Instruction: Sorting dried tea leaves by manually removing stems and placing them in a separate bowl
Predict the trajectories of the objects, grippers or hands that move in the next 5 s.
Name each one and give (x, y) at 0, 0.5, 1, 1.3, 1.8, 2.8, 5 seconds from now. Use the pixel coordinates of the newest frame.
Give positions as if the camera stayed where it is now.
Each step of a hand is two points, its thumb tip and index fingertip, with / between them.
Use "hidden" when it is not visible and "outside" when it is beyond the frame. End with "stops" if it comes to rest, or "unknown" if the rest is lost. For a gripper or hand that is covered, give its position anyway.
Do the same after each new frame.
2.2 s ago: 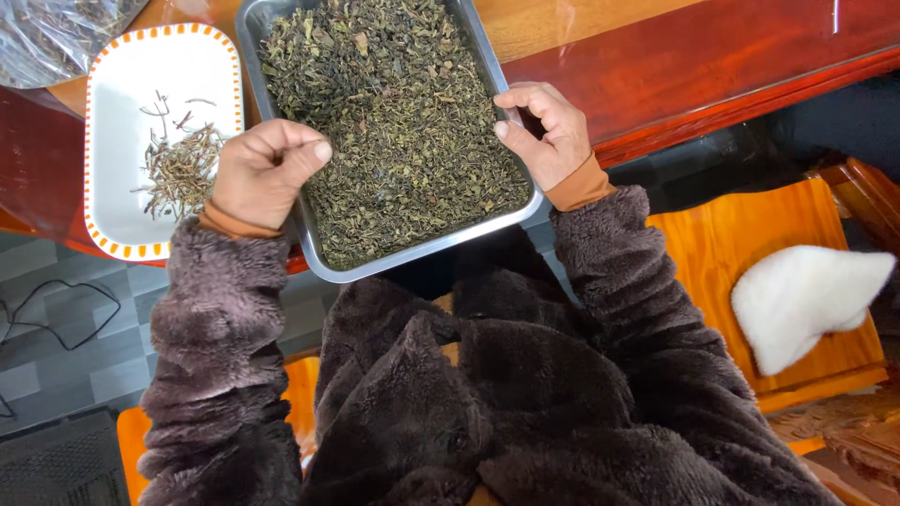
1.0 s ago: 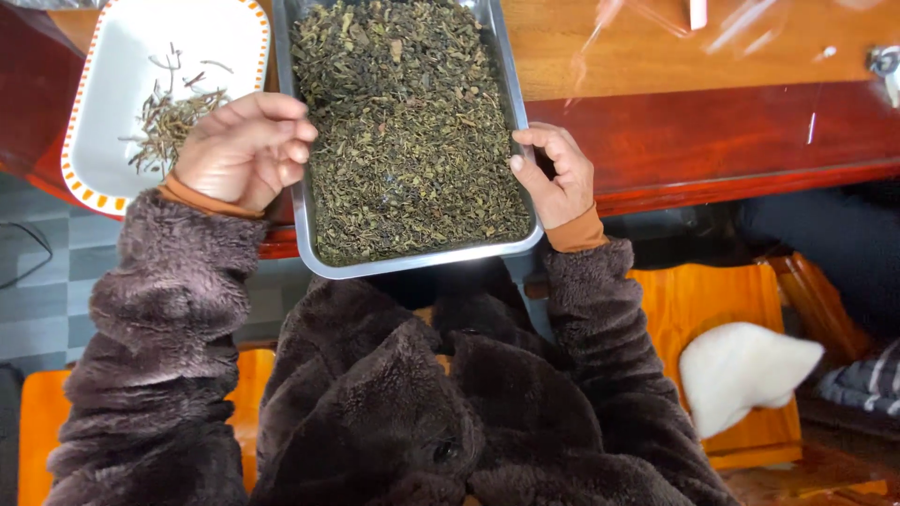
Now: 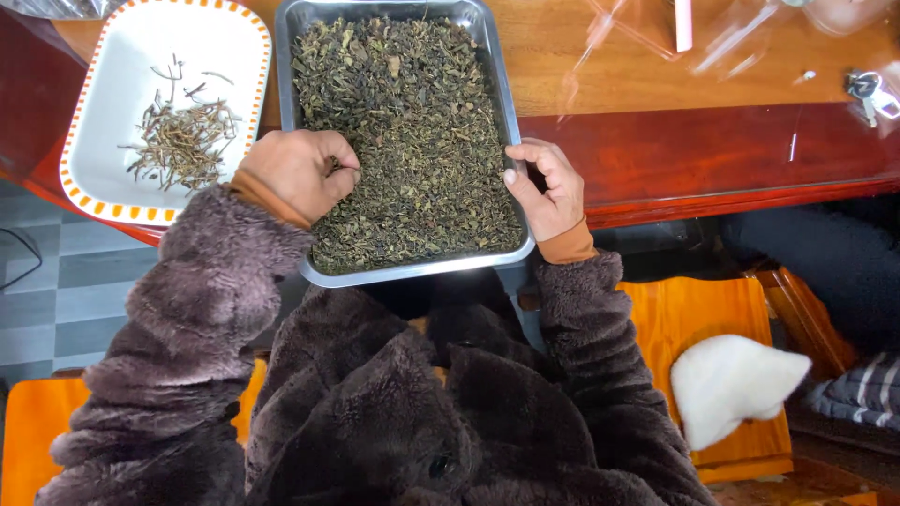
left hand: (353, 170)/(360, 167) (363, 148)/(358, 156) (329, 169)/(344, 151) (376, 154)/(380, 144) (383, 168)/(384, 162) (375, 174)/(371, 172) (224, 117)/(229, 130)
right hand: (504, 171)/(507, 150) (505, 173)/(509, 155) (509, 171)/(514, 152) (506, 172)/(513, 152) (508, 174)/(514, 154) (512, 176)/(517, 159) (514, 200)/(522, 174)

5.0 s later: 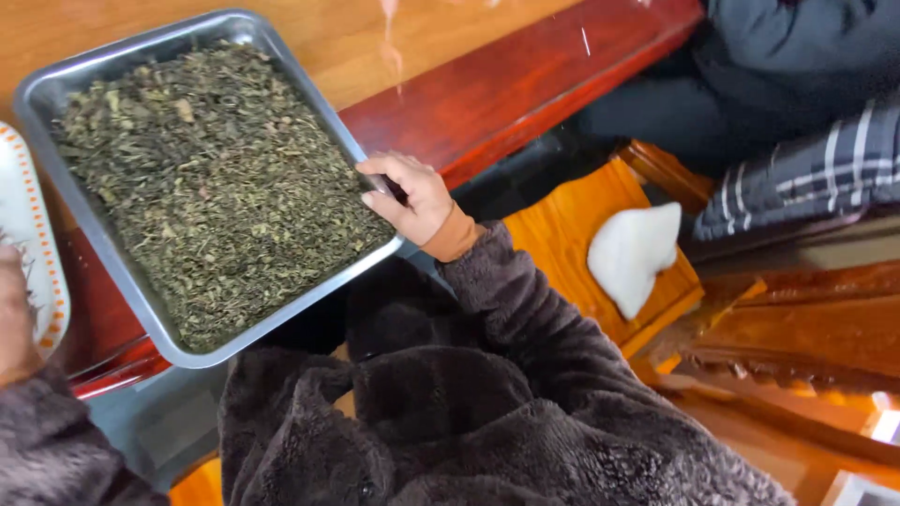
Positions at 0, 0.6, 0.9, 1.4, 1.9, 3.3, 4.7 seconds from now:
left hand: (8, 247)/(25, 257) (201, 271)/(199, 255) (203, 271)/(202, 256) (195, 271)/(194, 254) (196, 250)/(194, 250) (201, 254)/(204, 252) (229, 248)/(217, 253)
right hand: (364, 196)/(360, 169) (359, 192)/(362, 201) (319, 183)/(311, 197) (291, 229)/(310, 217) (302, 202)/(303, 207) (271, 247)/(263, 240) (317, 200)/(305, 217)

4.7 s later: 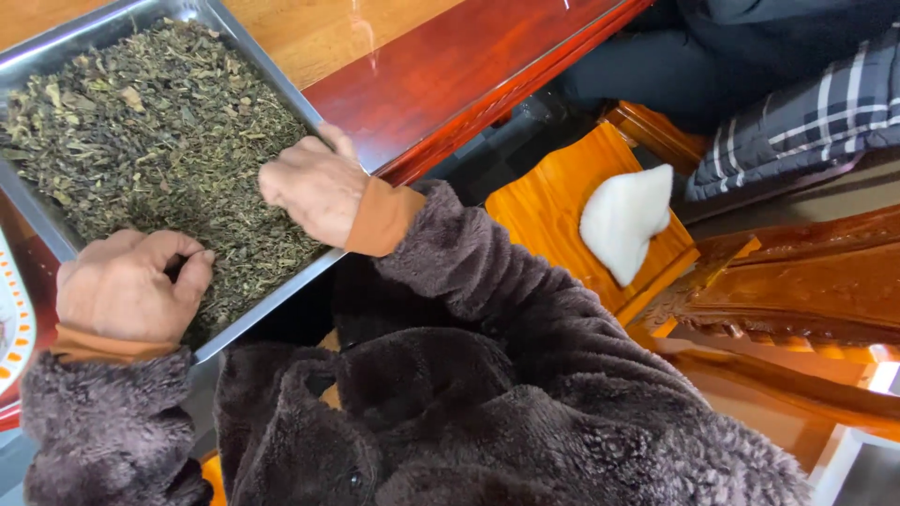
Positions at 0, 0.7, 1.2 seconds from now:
left hand: (205, 248)/(194, 254) (178, 252)/(183, 255) (180, 251)/(179, 249)
right hand: (293, 189)/(282, 209) (318, 159)/(312, 174) (306, 160)/(306, 173)

